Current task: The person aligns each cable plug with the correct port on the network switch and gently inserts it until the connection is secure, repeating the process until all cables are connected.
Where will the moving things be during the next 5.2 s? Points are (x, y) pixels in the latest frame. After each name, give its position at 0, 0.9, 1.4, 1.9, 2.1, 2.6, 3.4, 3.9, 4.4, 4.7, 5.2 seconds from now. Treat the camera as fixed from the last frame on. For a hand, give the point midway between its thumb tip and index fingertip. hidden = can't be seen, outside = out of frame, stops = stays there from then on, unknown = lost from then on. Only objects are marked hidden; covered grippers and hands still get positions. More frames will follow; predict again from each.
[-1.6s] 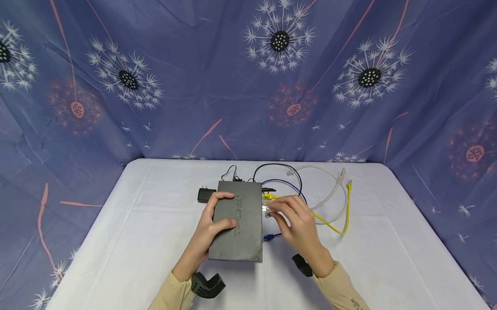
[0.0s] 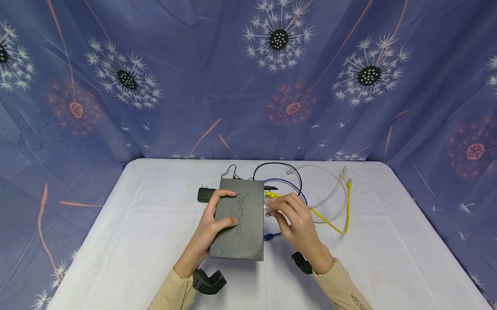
dark gray network switch: (238, 219) (233, 212) (229, 210) (228, 208) (228, 207) (227, 207) (228, 209) (228, 210) (228, 212) (229, 213) (233, 217)
blue ethernet cable: (299, 190) (299, 190) (299, 190) (299, 190) (299, 190) (299, 190) (306, 199) (307, 203) (307, 207) (307, 209) (298, 225)
light gray ethernet cable: (318, 205) (302, 196) stops
left hand: (241, 207) (234, 201) (229, 199) (228, 198) (227, 197) (227, 197) (228, 198) (228, 200) (229, 201) (229, 202) (234, 205)
right hand: (272, 208) (287, 214) (290, 224) (289, 230) (287, 233) (286, 237) (285, 242) (288, 243) (289, 239) (289, 235) (293, 224)

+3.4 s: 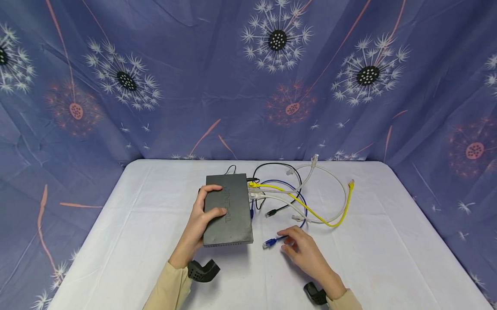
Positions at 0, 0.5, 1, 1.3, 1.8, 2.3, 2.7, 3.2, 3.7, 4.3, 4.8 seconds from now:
dark gray network switch: (228, 209) (228, 210) (228, 212) (228, 213) (232, 217) (233, 218) (234, 218) stops
blue ethernet cable: (304, 198) (304, 203) (305, 206) (304, 207) (294, 223) (294, 218) (294, 217) (292, 214) (290, 214) (313, 211) (314, 218)
left hand: (227, 199) (228, 200) (228, 201) (229, 202) (234, 206) (235, 207) stops
right hand: (285, 242) (287, 243) (289, 239) (289, 234) (293, 224) (294, 217) (291, 216) (288, 213) (282, 213) (277, 214) (276, 216)

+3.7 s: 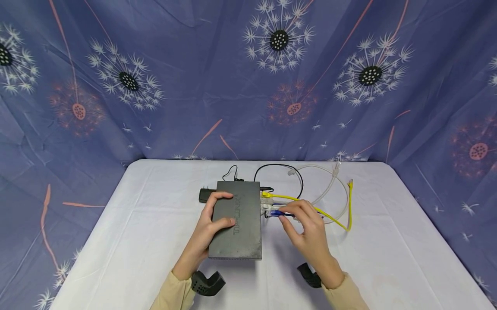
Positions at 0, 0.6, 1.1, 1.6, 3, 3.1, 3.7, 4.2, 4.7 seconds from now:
dark gray network switch: (237, 220) (237, 220) (238, 221) (240, 226) (239, 236) (239, 238) (238, 237) (233, 235) (230, 233)
blue ethernet cable: (291, 214) (314, 212) (316, 219) (319, 222) (310, 217) stops
left hand: (238, 208) (238, 209) (239, 210) (242, 214) (241, 224) (242, 225) (240, 225) (236, 223) (232, 221)
right hand: (284, 213) (278, 214) (277, 217) (279, 220) (275, 232) (275, 234) (282, 232) (315, 212) (332, 207)

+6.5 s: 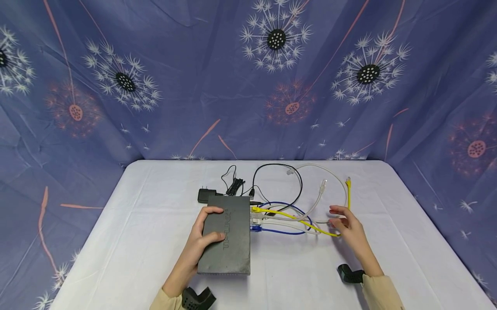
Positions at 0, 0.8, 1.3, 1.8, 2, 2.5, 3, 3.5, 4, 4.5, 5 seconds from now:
dark gray network switch: (226, 234) (226, 234) (226, 234) (226, 234) (226, 234) (227, 234) (229, 233) (232, 231) (236, 229) (240, 228) (241, 227)
white ethernet cable: (345, 192) (347, 192) (355, 191) (363, 189) (366, 188) (371, 188) (369, 191) (363, 203) (359, 208) (356, 212) (350, 219)
left hand: (228, 223) (228, 223) (228, 223) (228, 223) (228, 223) (229, 223) (230, 221) (234, 219) (238, 218) (241, 217) (242, 216)
right hand: (337, 213) (333, 219) (346, 217) (351, 212) (354, 211) (351, 207) (346, 207) (334, 207) (317, 208) (305, 213) (298, 215)

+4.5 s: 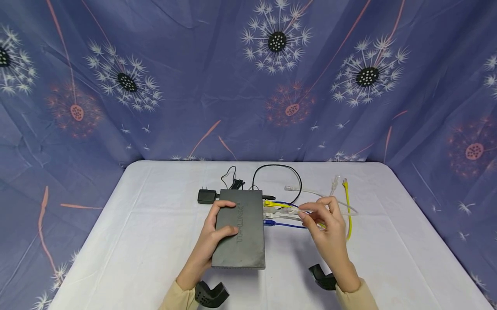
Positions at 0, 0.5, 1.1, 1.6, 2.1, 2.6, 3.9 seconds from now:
white ethernet cable: (356, 211) (351, 218) (345, 226) (342, 229) (339, 234) (339, 236) (340, 239)
right hand: (305, 213) (298, 215) (288, 223) (283, 225) (281, 227) (281, 231) (280, 236)

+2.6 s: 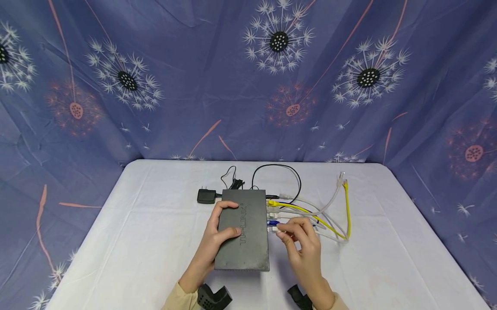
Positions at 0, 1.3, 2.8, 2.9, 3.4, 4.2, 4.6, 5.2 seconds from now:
white ethernet cable: (341, 237) (342, 240) (339, 250) stops
right hand: (282, 232) (281, 237) (321, 195) (322, 189) (323, 179) (316, 171) (313, 176) (305, 187)

